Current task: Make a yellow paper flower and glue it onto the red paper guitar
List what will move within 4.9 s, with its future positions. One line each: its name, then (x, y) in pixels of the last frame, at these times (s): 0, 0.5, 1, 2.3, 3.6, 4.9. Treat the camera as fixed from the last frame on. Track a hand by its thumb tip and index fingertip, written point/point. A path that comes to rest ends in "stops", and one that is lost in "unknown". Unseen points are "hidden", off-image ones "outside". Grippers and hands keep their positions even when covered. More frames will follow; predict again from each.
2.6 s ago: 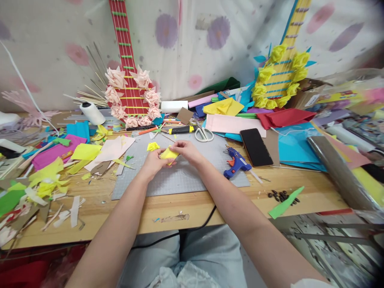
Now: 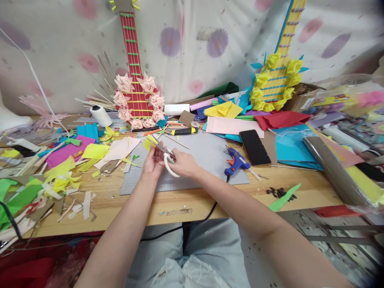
folded yellow paper piece: (149, 142) (150, 142) (150, 143) (171, 137) (172, 140) (172, 148)
white-handled scissors: (167, 156) (167, 156) (169, 156) (195, 151) (192, 152) (193, 157)
left hand: (153, 145)/(157, 142) (154, 146)/(159, 142) (155, 147)/(158, 141) (176, 139)/(175, 138) (175, 144)/(174, 142) (175, 153)/(176, 152)
right hand: (163, 162)/(171, 158) (163, 162)/(171, 159) (167, 159)/(174, 159) (189, 149)/(190, 161) (188, 155)/(194, 160) (189, 163)/(197, 164)

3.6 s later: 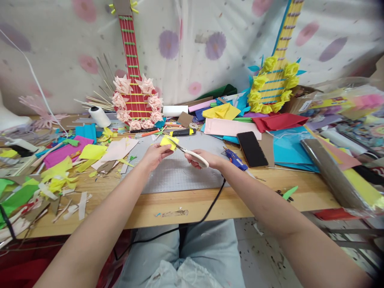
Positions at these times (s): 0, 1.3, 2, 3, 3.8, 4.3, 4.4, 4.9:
folded yellow paper piece: (169, 142) (169, 149) (170, 150) (178, 147) (176, 142) (167, 137) (168, 138) (169, 139)
white-handled scissors: (188, 154) (189, 158) (191, 157) (192, 150) (195, 146) (188, 154) stops
left hand: (172, 146)/(171, 143) (171, 155)/(173, 154) (174, 156)/(173, 154) (183, 156)/(184, 147) (176, 144)/(175, 145) (168, 139)/(167, 139) (170, 140)/(168, 140) (170, 142)/(169, 141)
right hand: (184, 156)/(191, 161) (186, 164)/(194, 165) (189, 165)/(198, 165) (184, 152)/(185, 153) (187, 146)/(191, 150) (183, 155)/(186, 162) (182, 152)/(185, 159) (181, 153)/(186, 157)

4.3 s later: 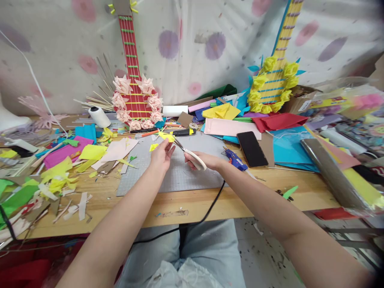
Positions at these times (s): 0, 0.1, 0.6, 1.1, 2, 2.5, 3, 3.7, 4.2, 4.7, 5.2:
folded yellow paper piece: (167, 137) (168, 138) (169, 139) (170, 140) (172, 143) (172, 142) (172, 142) (171, 143) (172, 146) stops
left hand: (168, 139)/(167, 139) (170, 140)/(168, 140) (170, 142)/(169, 141) (170, 142)/(169, 142) (172, 146)/(173, 146) (172, 145)/(173, 144) (172, 145)/(171, 144) (171, 146)/(170, 146) (171, 149)/(171, 148) stops
right hand: (183, 155)/(186, 162) (182, 152)/(185, 160) (181, 153)/(186, 158) (185, 154)/(192, 159) (188, 161)/(196, 164) (186, 159)/(191, 163) (185, 157)/(190, 162) (185, 162)/(194, 162) (189, 165)/(197, 164) (185, 163)/(193, 164) (185, 163)/(193, 163)

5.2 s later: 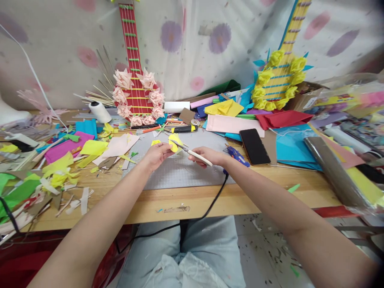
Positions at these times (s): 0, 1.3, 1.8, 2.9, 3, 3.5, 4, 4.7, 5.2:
folded yellow paper piece: (174, 143) (164, 143) (165, 143) (171, 148) (172, 147) (168, 143) (166, 140) stops
white-handled scissors: (192, 153) (184, 155) (185, 152) (183, 144) (186, 140) (183, 137) (185, 151) stops
left hand: (172, 146)/(172, 145) (166, 143)/(165, 144) (164, 143)/(165, 143) (171, 148)/(171, 142) (169, 146)/(170, 142) (172, 144)/(170, 145) (168, 141)/(167, 141) stops
right hand: (187, 159)/(195, 160) (177, 162)/(185, 158) (179, 158)/(186, 157) (173, 148)/(176, 149) (175, 147)/(179, 145) (175, 145)/(182, 143) (182, 158)/(190, 160) (177, 156)/(187, 159) (177, 155)/(187, 158)

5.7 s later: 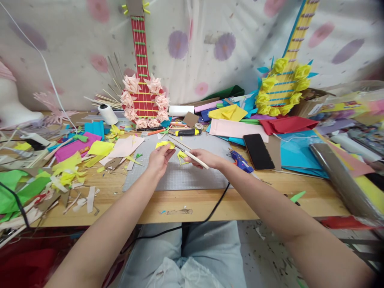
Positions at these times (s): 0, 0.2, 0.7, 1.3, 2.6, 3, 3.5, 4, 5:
folded yellow paper piece: (167, 144) (167, 145) (168, 147) (168, 149) (186, 147) (195, 144) (193, 146) (193, 146) (185, 148)
white-handled scissors: (189, 155) (190, 155) (192, 156) (203, 149) (209, 145) stops
yellow paper offcut: (182, 156) (182, 156) (182, 156) (182, 156) (182, 156) (182, 155) (129, 163) (112, 170) (112, 170)
left hand: (170, 145)/(169, 145) (171, 146)/(169, 146) (171, 147)/(169, 148) (170, 150)/(167, 151) (189, 147)/(186, 150) (196, 165)/(195, 155) (143, 175)/(145, 164) (152, 157)/(152, 148) (168, 146)/(158, 139)
right hand: (184, 161)/(189, 162) (185, 162)/(191, 162) (188, 164)/(194, 163) (197, 153)/(204, 155) (189, 151)/(190, 144) (197, 147)/(202, 143) (195, 148)/(201, 145) (195, 148)/(202, 145) (187, 151)/(192, 147)

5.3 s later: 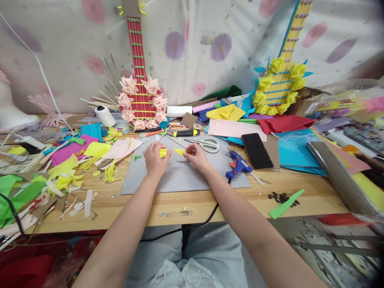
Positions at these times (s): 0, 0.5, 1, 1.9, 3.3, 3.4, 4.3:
folded yellow paper piece: (179, 152) (179, 156) (174, 155) (174, 151) (157, 152) (159, 150) (160, 151)
blue hot glue gun: (238, 165) (238, 165) (238, 165) (239, 144) (183, 143) stops
left hand: (171, 151)/(166, 148) (175, 156)/(176, 153) (176, 157)/(176, 154) (172, 155)/(174, 152) (156, 152)/(155, 154) stops
right hand: (183, 154)/(187, 150) (184, 156)/(185, 154) (195, 148)/(197, 148) (230, 157)/(230, 145) (181, 146)/(183, 152) (180, 149)/(184, 155) (179, 150)/(183, 154)

